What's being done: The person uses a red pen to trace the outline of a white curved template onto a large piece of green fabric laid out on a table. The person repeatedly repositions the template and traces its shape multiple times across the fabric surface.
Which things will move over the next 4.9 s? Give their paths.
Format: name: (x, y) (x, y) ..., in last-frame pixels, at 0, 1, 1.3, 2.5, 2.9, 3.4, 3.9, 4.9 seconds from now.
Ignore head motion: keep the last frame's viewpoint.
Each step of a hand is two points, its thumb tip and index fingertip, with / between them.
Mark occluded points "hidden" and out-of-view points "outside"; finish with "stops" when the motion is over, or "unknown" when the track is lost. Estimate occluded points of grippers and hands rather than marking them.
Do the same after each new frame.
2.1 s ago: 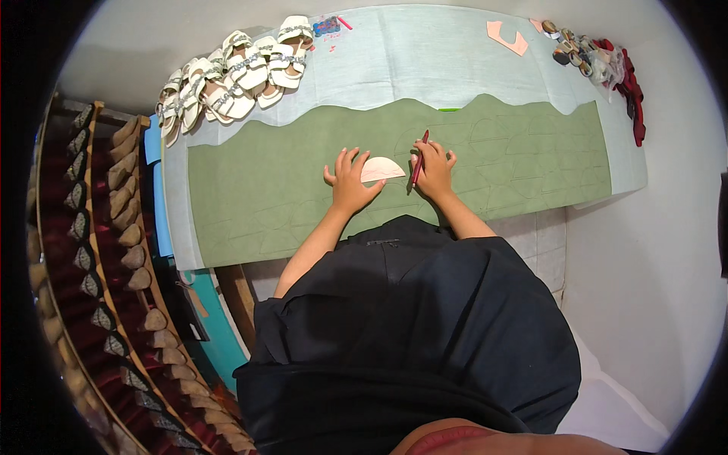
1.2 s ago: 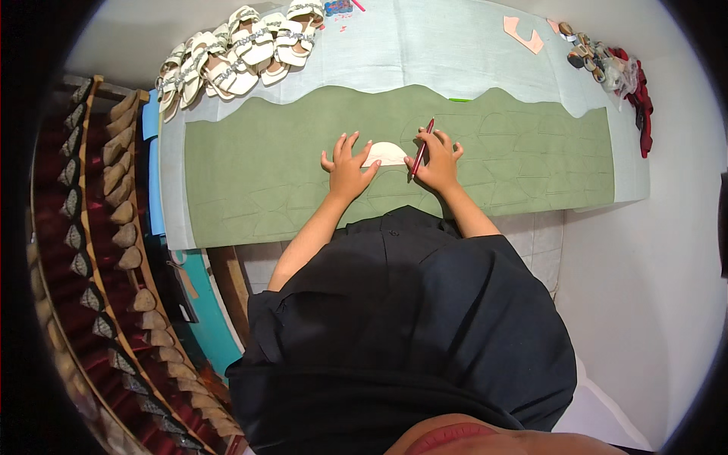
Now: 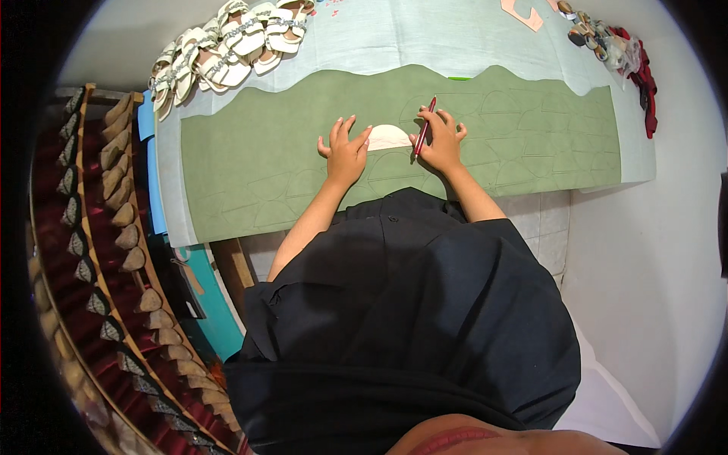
red pen: (424, 129) (426, 128) (426, 128) (379, 112) (366, 119) (378, 107) (426, 113) (437, 139)
right hand: (411, 139)/(420, 116) (411, 138)/(422, 115) (412, 139)/(422, 115) (368, 121)/(372, 120) (360, 134)/(364, 132) (371, 118)/(376, 115) (412, 119)/(416, 120) (423, 142)/(420, 142)

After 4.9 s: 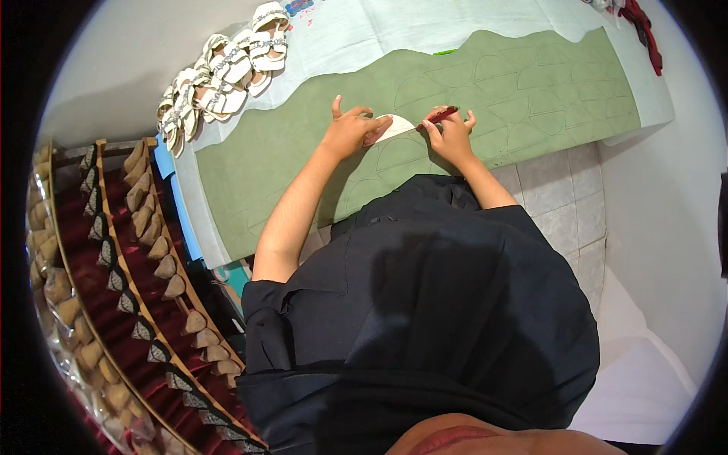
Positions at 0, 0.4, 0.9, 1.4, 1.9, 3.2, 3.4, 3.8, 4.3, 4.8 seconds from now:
red pen: (438, 117) (392, 152) (391, 154) (436, 130) (444, 125) (414, 89) (413, 89) (404, 94) (406, 102) (405, 101)
white curved template: (394, 126) (388, 126) (389, 126) (391, 127) (391, 126) (373, 97) (377, 100) (381, 101) stops
left hand: (364, 133)/(391, 118) (368, 129)/(389, 105) (369, 131)/(389, 101) (366, 135)/(388, 122) (367, 136)/(387, 122) (372, 116)/(363, 93) (378, 118)/(367, 95) (372, 113)/(370, 93) stops
right hand: (424, 123)/(422, 125) (379, 160)/(377, 153) (378, 160)/(375, 154) (418, 135)/(416, 133) (430, 126)/(427, 126) (408, 87)/(408, 78) (408, 87)/(407, 79) (401, 93)/(399, 84) (402, 99)/(397, 92) (405, 98)/(399, 92)

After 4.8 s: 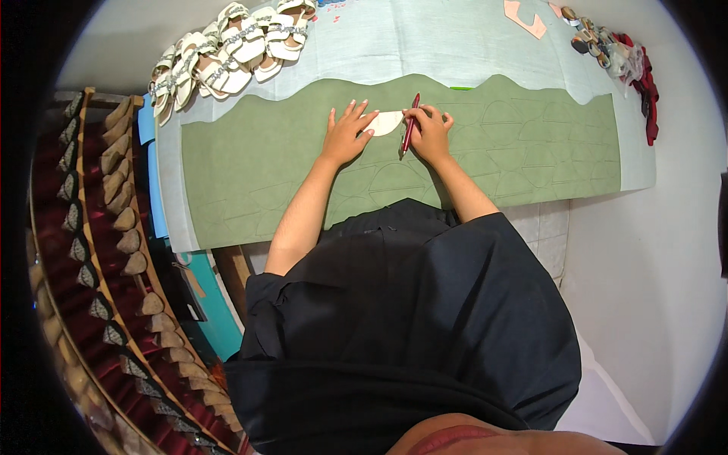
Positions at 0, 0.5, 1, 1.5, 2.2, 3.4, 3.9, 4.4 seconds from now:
red pen: (408, 125) (409, 124) (392, 102) (376, 100) (409, 97) (366, 161) (357, 157) (365, 154)
white curved template: (384, 123) (383, 122) (370, 124) (364, 122) (374, 123) (383, 120) stops
left hand: (372, 131)/(377, 112) (368, 133)/(373, 120) (385, 152)/(382, 135) (383, 151)/(382, 137) (380, 148)/(384, 133) (363, 126)/(382, 68) (358, 124)/(381, 65) (363, 128)/(378, 65)
right hand: (409, 121)/(405, 114) (404, 124)/(406, 114) (383, 108)/(382, 104) (366, 104)/(365, 105) (398, 102)/(399, 103) (362, 154)/(359, 145) (355, 143)/(352, 134) (358, 143)/(359, 136)

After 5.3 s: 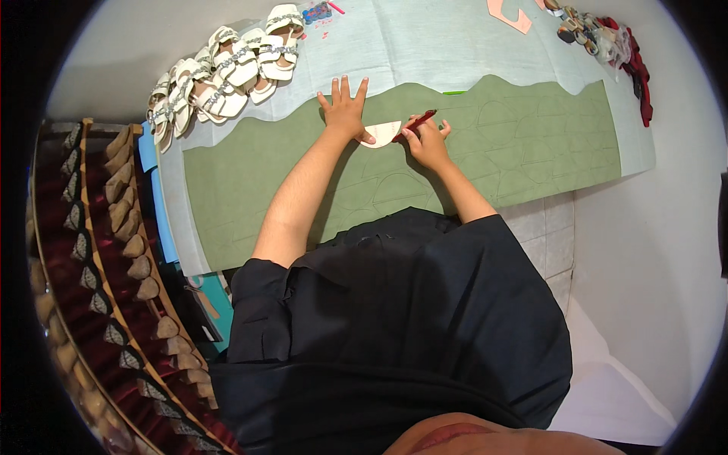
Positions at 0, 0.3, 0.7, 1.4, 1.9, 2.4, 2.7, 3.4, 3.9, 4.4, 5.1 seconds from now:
red pen: (414, 125) (424, 108) (428, 109) (430, 118) (417, 122) (398, 135) (396, 139) (396, 141) (394, 141) (380, 144) (383, 142)
white curved template: (381, 134) (381, 134) (381, 133) (378, 132) (346, 160) (346, 159) (351, 162) stops
right hand: (405, 131)/(404, 129) (413, 113)/(414, 113) (417, 111)/(418, 113) (417, 114)/(416, 109) (407, 118)/(407, 112) (388, 135)/(386, 127) (387, 138)/(385, 129) (388, 139)/(386, 131) (385, 141)/(383, 133) (363, 156)/(370, 132) (370, 150)/(373, 130)

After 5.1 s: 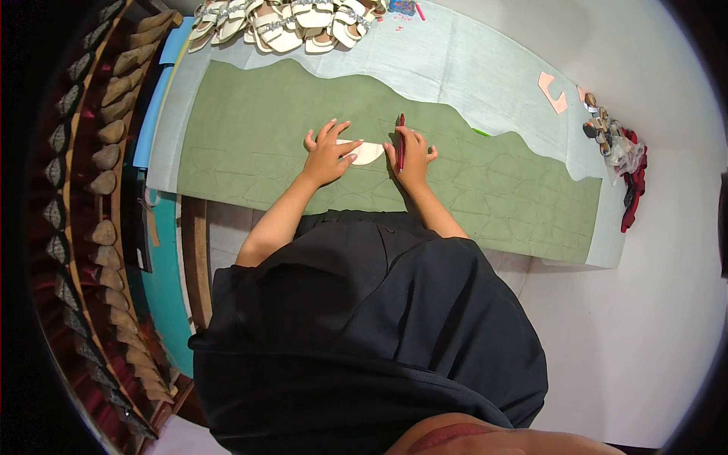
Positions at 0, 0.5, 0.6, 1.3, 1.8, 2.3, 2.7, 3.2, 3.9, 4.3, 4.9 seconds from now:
red pen: (400, 144) (400, 145) (396, 140) (358, 123) (400, 129) (411, 138) (386, 168) (340, 172) (356, 174) (389, 165) (415, 141)
white curved template: (362, 151) (360, 151) (360, 151) (345, 147) (358, 150) (367, 152) stops
left hand: (353, 157)/(360, 145) (352, 173)/(362, 159) (354, 174)/(362, 160) (358, 174)/(356, 169) (353, 169)/(363, 158) (353, 157)/(355, 161) (348, 149)/(385, 103) (348, 150)/(391, 103) (352, 153)/(395, 104) unknown
right hand: (385, 146)/(397, 130) (387, 141)/(393, 130) (381, 135)/(382, 128) (344, 129)/(346, 131) (388, 133)/(389, 134) (398, 139)/(397, 141) (371, 167)/(371, 161) (333, 164)/(335, 153) (345, 167)/(347, 161) (375, 165)/(374, 166) (402, 142)/(401, 145)

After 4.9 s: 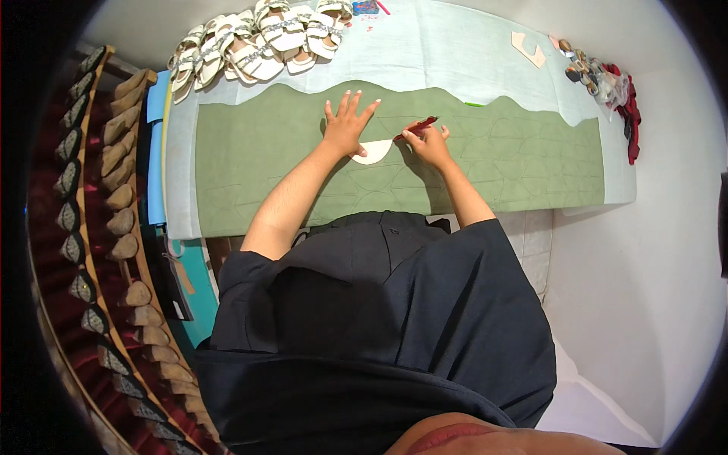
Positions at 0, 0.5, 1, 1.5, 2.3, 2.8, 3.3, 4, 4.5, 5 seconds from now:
red pen: (415, 129) (425, 129) (419, 131) (414, 132) (413, 132) (412, 131) (409, 133) (409, 132) (388, 108) (352, 119)
white curved template: (372, 151) (372, 151) (363, 110) (369, 122) (367, 131) (368, 131) (368, 131) (367, 131) (362, 132) (354, 140)
left hand: (360, 156)/(378, 101) (363, 158)/(362, 135) (352, 127)/(354, 118) (363, 134)/(356, 111) (361, 141)/(358, 120) (363, 142)/(360, 121) (363, 142)/(359, 121) (362, 142)/(358, 119) (380, 169)/(379, 142) (383, 176)/(379, 147)
right hand: (404, 133)/(403, 136) (413, 126)/(411, 121) (412, 127)/(414, 117) (411, 128)/(415, 114) (409, 130)/(412, 117) (408, 130)/(412, 116) (405, 129)/(410, 118) (405, 129)/(410, 118) (374, 106)/(372, 104) (340, 127)/(347, 132)

